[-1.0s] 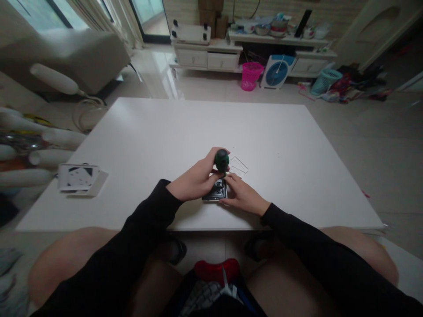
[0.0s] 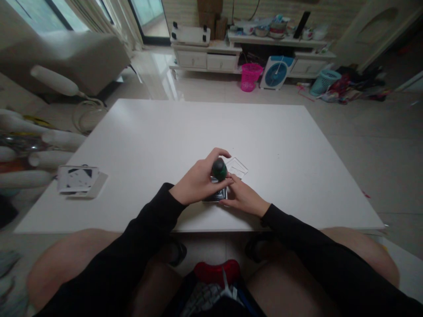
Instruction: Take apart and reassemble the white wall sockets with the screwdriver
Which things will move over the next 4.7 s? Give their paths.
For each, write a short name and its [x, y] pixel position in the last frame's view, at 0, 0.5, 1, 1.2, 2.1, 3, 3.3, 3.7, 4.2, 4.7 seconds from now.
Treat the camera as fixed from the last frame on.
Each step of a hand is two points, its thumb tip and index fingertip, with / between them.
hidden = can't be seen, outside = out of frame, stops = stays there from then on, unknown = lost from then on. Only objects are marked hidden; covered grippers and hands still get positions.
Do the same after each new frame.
green-handled screwdriver: [219, 171] [221, 167] [218, 167] [219, 167] [188, 145] [184, 178] [189, 178] [188, 178] [187, 173] [181, 166]
white switch rocker cover: hidden hidden hidden hidden [193, 182] [195, 182] [196, 183] [194, 182] [202, 178] [189, 176]
left hand: [229, 181]/[231, 160] [231, 179]/[228, 158] [221, 181]/[232, 157] [221, 181]/[232, 154] [196, 156]/[193, 141] [185, 186]/[181, 185] [187, 190]/[186, 183] [187, 186]/[186, 184] [193, 182]/[191, 178] [184, 175]/[180, 172]

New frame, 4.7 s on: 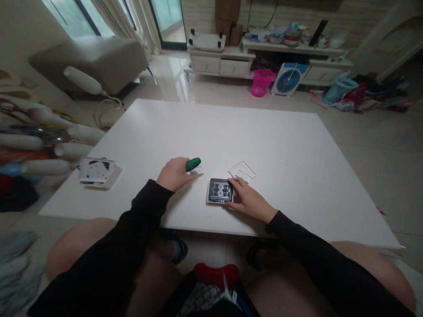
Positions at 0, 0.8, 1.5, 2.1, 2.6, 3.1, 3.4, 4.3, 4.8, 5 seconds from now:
green-handled screwdriver: [190, 166] [192, 176] [186, 168] [189, 168] [190, 169] [197, 172] [208, 179] [211, 181] stops
white switch rocker cover: [245, 176] [245, 176] [244, 176] [244, 177] [245, 176] [243, 170] [234, 180] [228, 192] stops
left hand: [192, 174]/[189, 171] [188, 188]/[188, 181] [190, 175]/[182, 175] [192, 173]/[187, 174] [193, 174]/[189, 176] [203, 180]/[197, 179] [213, 196]/[207, 185] [213, 200]/[210, 187] stops
right hand: [227, 203]/[224, 181] [226, 203]/[224, 181] [234, 189]/[232, 175] [251, 183]/[247, 182] [252, 181]/[248, 182] [250, 174]/[249, 176] [241, 182]/[242, 184] [232, 203]/[234, 194] [231, 201]/[228, 190] [231, 200]/[228, 189]

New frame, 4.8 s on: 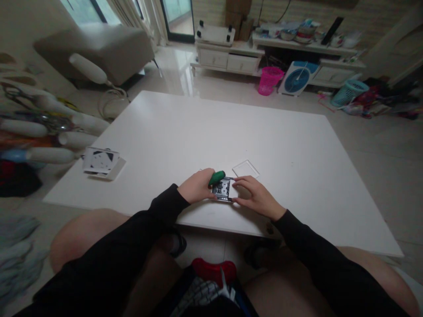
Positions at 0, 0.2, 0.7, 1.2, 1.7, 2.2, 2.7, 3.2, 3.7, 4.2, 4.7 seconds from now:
white switch rocker cover: [233, 189] [234, 189] [232, 190] [231, 190] [232, 189] [232, 190] [232, 190] [248, 171] [258, 172] [233, 191] [232, 190]
right hand: [234, 200]/[232, 188] [235, 198]/[232, 187] [232, 199]/[231, 191] [232, 200]/[231, 193] [232, 200]/[232, 194] [231, 198]/[229, 184] [232, 200]/[228, 184] [253, 172]/[243, 169] [270, 166]/[243, 172] [232, 201]/[228, 182] [231, 200]/[230, 183]

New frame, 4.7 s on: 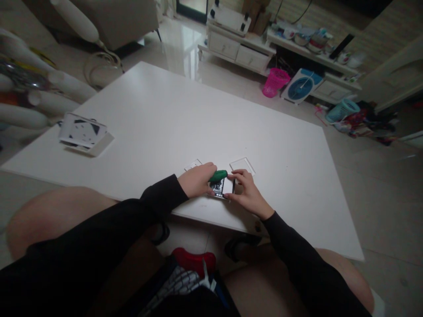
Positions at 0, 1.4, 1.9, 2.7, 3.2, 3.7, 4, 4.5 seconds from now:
green-handled screwdriver: [216, 176] [216, 176] [224, 178] [260, 176] [266, 177] [262, 177] stops
white switch rocker cover: [194, 164] [194, 164] [194, 164] [198, 166] [207, 161] [216, 173] [217, 181] [218, 183]
left hand: [213, 194]/[215, 180] [213, 194]/[215, 180] [234, 188]/[230, 187] [196, 172]/[199, 161] [206, 163]/[212, 160] [217, 175]/[216, 174] [220, 179]/[222, 175] [219, 181]/[222, 175]
right hand: [225, 195]/[226, 178] [227, 190]/[227, 179] [227, 197]/[226, 191] [252, 181]/[250, 178] [257, 182]/[255, 179] [253, 183]/[252, 180] stops

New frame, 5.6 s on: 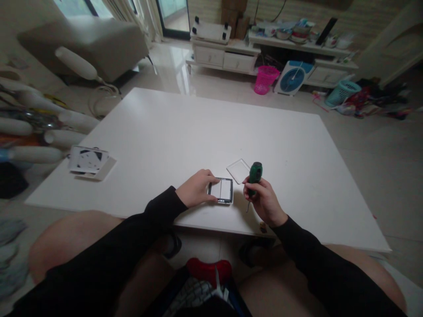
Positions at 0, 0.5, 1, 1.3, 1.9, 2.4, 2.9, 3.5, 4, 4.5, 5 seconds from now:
green-handled screwdriver: [254, 178] [254, 178] [253, 181] [249, 182] [250, 181] [251, 181] [254, 180] [260, 172] [257, 172] [263, 169] [264, 170]
right hand: [245, 184]/[245, 182] [244, 184]/[245, 183] [243, 185]/[242, 183] [242, 185]/[242, 183] [243, 186]/[244, 184] [243, 185]/[244, 184] [242, 186]/[242, 184] [249, 176]/[250, 176] [258, 177]/[258, 176] [264, 175]/[267, 174] [264, 175]/[267, 174]

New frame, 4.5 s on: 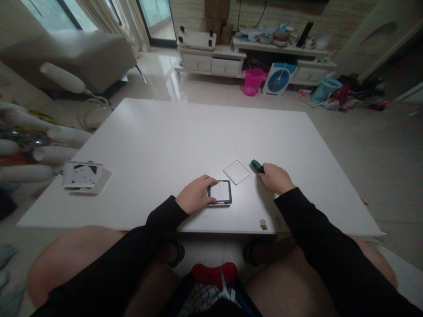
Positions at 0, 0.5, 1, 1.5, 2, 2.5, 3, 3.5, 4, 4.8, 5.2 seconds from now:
green-handled screwdriver: [258, 168] [259, 169] [255, 166] [265, 175] stops
white switch rocker cover: [215, 191] [215, 191] [216, 190] [219, 191] [221, 189] stops
white switch rocker cover: [224, 191] [224, 191] [225, 190] [228, 191] [230, 189] [229, 182] [229, 182] [229, 182] [229, 182] [230, 187] [229, 186]
white square switch frame: [236, 172] [236, 172] [236, 172] [238, 170] [242, 163] [233, 176] [222, 182] [220, 206] [225, 191] [226, 188] [225, 187]
left hand: [215, 200]/[219, 185] [215, 201]/[219, 185] [216, 201]/[219, 185] [218, 201]/[221, 185] [220, 197]/[222, 181] [232, 193]/[231, 190] [220, 181]/[223, 174] [220, 193]/[231, 192] [223, 208]/[225, 176] [219, 202]/[222, 177] [219, 203]/[222, 177]
right hand: [260, 174]/[263, 173] [260, 174]/[262, 172] [251, 173]/[250, 169] [240, 181]/[240, 185] [248, 166]/[249, 169] [251, 176]/[250, 179] [243, 184]/[245, 181] [230, 222]/[221, 193] [235, 205]/[229, 183] [233, 201]/[228, 184] [232, 201]/[227, 184]

